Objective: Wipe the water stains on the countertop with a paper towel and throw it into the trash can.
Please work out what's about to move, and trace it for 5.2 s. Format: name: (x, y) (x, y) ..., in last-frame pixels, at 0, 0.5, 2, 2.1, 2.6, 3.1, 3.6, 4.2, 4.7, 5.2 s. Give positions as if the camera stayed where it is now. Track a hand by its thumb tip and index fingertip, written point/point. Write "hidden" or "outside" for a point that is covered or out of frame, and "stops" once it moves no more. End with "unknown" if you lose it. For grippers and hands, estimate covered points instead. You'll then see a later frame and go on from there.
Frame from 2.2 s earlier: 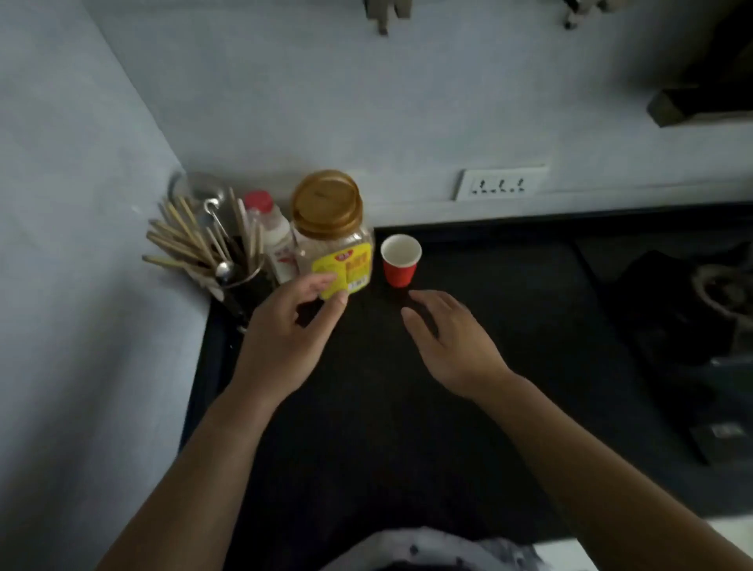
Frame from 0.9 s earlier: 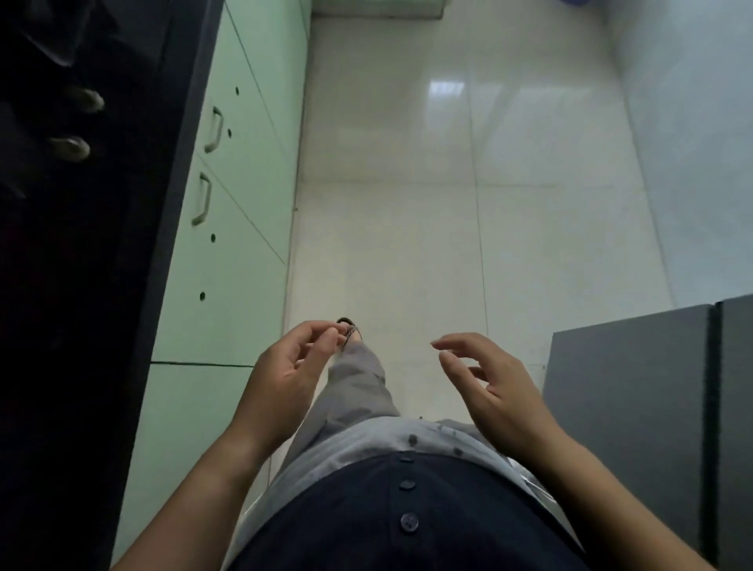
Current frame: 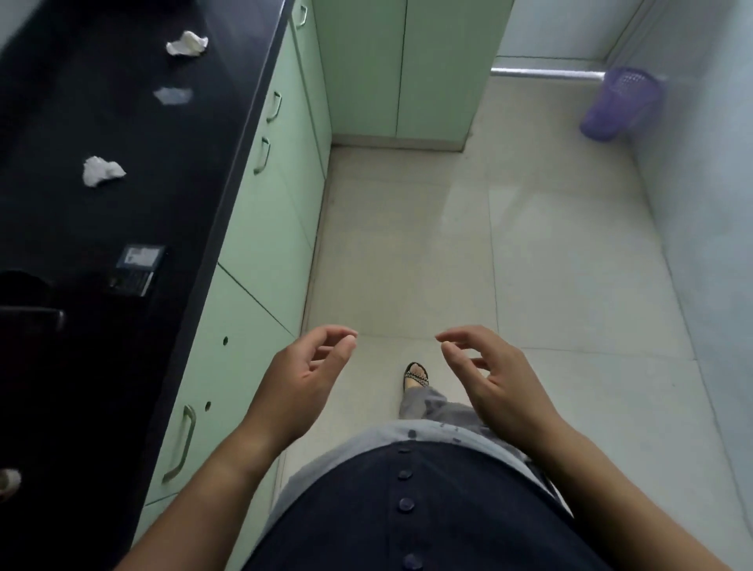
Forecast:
crumpled white paper towel: (187, 45) (187, 45) (187, 45) (176, 58) (185, 74) (85, 154) (86, 180) (122, 186) (157, 193) (228, 97)
crumpled white paper towel: (101, 171) (101, 171) (101, 171) (101, 171) (101, 171) (101, 171) (100, 174) (122, 176) (143, 178) (215, 73)
left hand: (349, 340)/(360, 337) (352, 110)/(358, 130) (187, 105)/(166, 126) (188, 106)/(167, 127) (183, 104)/(166, 125) (131, 165)/(114, 189) (149, 192)/(122, 203) (151, 194)/(123, 204) (147, 190)/(124, 202) (172, 94)/(167, 113)
right hand: (444, 343)/(432, 341) (417, 121)/(410, 146) (168, 43)/(152, 42) (166, 39)/(148, 34) (164, 47)/(153, 50) (68, 130)/(47, 134) (109, 178)/(70, 179) (123, 173)/(97, 177) (139, 169)/(131, 173) (199, 63)/(198, 68)

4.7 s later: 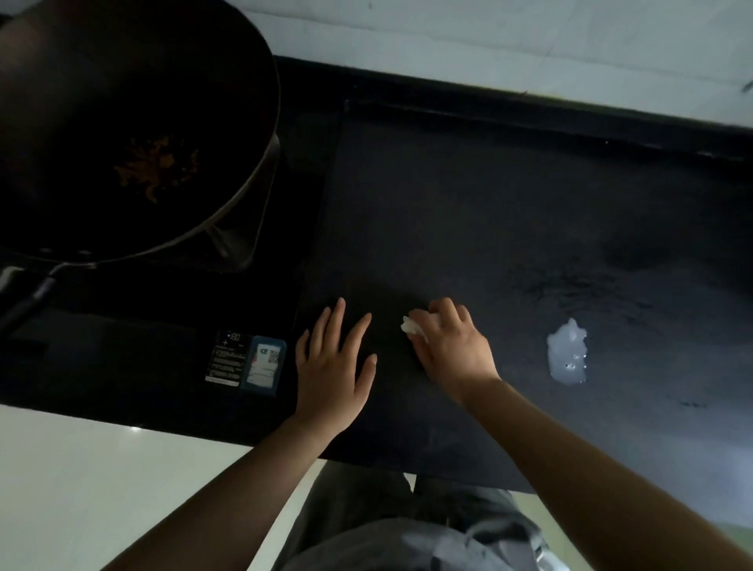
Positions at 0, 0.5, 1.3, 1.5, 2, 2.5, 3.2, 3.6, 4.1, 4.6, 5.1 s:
crumpled white paper towel: (413, 325) (575, 471) outside outside outside hidden outside outside outside outside outside
crumpled white paper towel: (413, 327) (570, 466) outside outside outside hidden outside outside outside outside outside
left hand: (372, 355)/(365, 317) (501, 440)/(487, 398) outside outside unknown
right hand: (411, 336)/(413, 318) (586, 484)/(587, 462) outside outside unknown

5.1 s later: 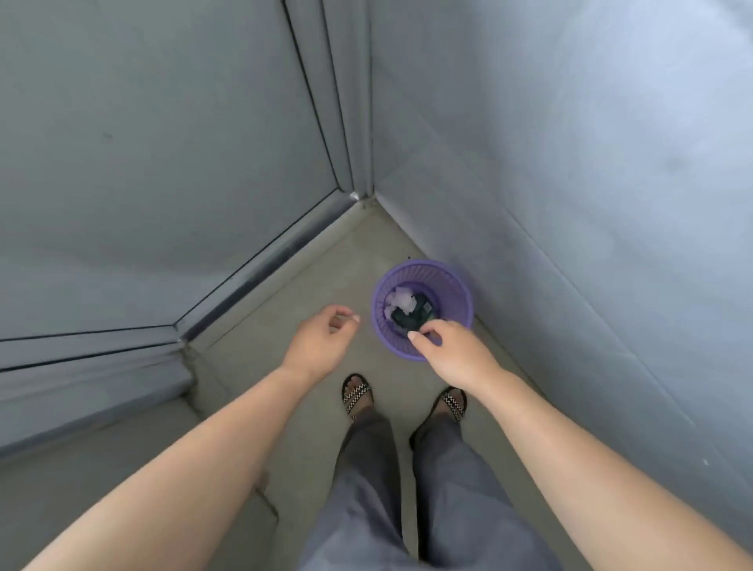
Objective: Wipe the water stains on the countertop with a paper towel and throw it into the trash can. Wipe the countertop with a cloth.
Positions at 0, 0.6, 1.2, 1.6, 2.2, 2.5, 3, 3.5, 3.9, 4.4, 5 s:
left hand: (356, 316)/(355, 316) outside outside unknown
right hand: (411, 331)/(420, 330) outside outside unknown

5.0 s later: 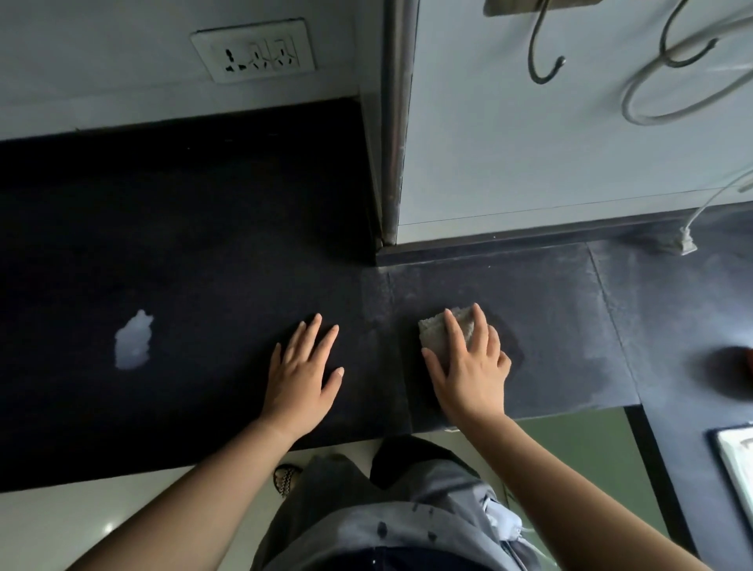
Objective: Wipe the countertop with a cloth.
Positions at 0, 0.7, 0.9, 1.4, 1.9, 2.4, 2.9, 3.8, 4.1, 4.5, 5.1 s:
folded grey cloth: (449, 336) (334, 339) (225, 343) (181, 316) (201, 302) (203, 304) (200, 298) (154, 300) (167, 334) (163, 322) (153, 360)
left hand: (341, 368)/(334, 327) (269, 372)/(270, 337) (145, 391)/(162, 359) (58, 359)/(75, 331) (66, 357)/(78, 326) (68, 357)/(78, 324) (66, 357)/(78, 326) (37, 367)/(59, 338) stops
right hand: (425, 350)/(447, 317) (314, 358)/(326, 318) (197, 362)/(211, 319) (143, 329)/(166, 293) (157, 302)/(188, 280) (163, 306)/(187, 288) (160, 297)/(185, 279) (113, 307)/(136, 286) (123, 344)/(151, 321) (126, 329)/(145, 308) (110, 374)/(137, 355)

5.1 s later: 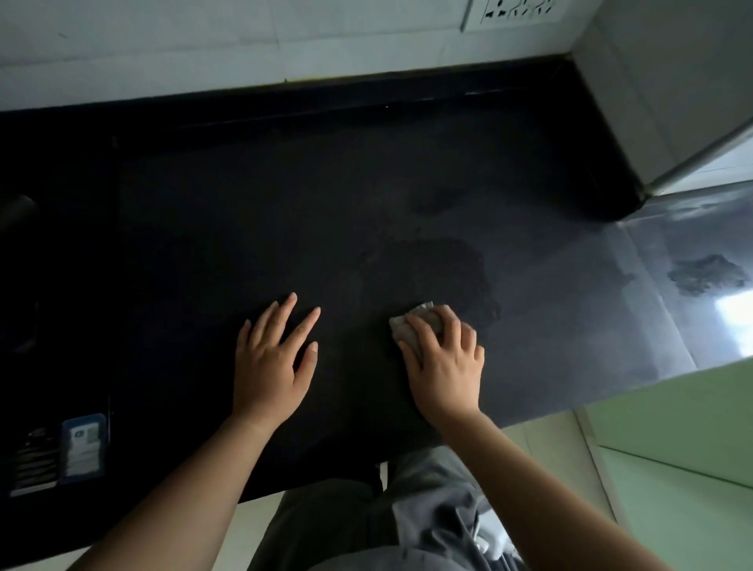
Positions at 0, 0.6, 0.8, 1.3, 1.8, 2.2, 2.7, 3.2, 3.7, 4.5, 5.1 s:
folded grey cloth: (415, 328) (414, 325) (437, 261) (396, 321) (352, 323) (365, 267) (390, 317) (395, 360) (439, 345) (448, 362) (553, 469)
left hand: (313, 344)/(316, 313) (312, 343)/(315, 311) (313, 344)/(316, 312) (311, 394)/(299, 358) (310, 392)/(297, 358) (310, 391)/(299, 357) (276, 404)/(268, 363) (294, 423)/(296, 384) (332, 412)/(325, 370) (335, 415)/(327, 375) (431, 457)/(418, 404)
right hand: (404, 342)/(413, 322) (403, 345)/(409, 321) (424, 263)/(434, 247) (393, 343)/(393, 317) (356, 345)/(351, 319) (355, 279)/(359, 252) (377, 328)/(388, 302) (382, 375)/(393, 344) (428, 361)/(439, 335) (433, 381)/(442, 348) (543, 466)/(551, 445)

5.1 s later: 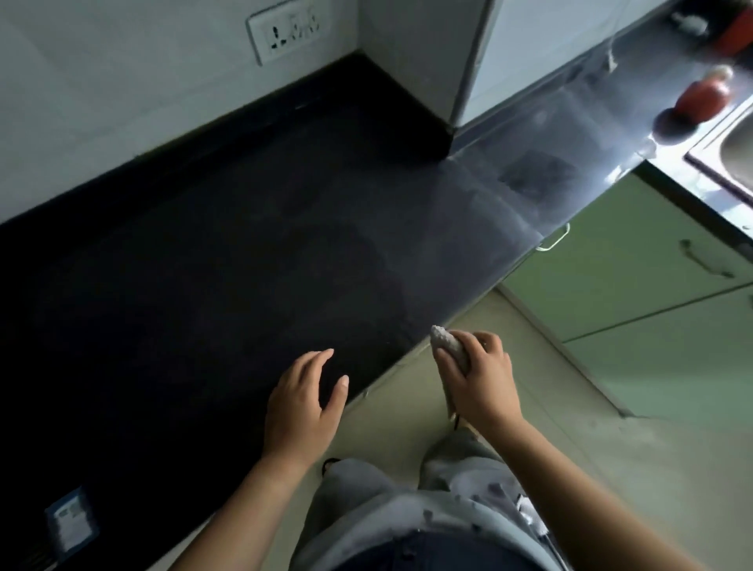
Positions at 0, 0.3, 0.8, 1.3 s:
folded grey cloth: (449, 350) (568, 320) (638, 202) (555, 141)
left hand: (344, 378)/(333, 352) (476, 335)/(451, 320) (543, 228)/(516, 220) (505, 209)/(480, 188)
right hand: (439, 350)/(444, 335) (561, 318)/(561, 303) (636, 200)/(631, 188) (552, 139)/(545, 133)

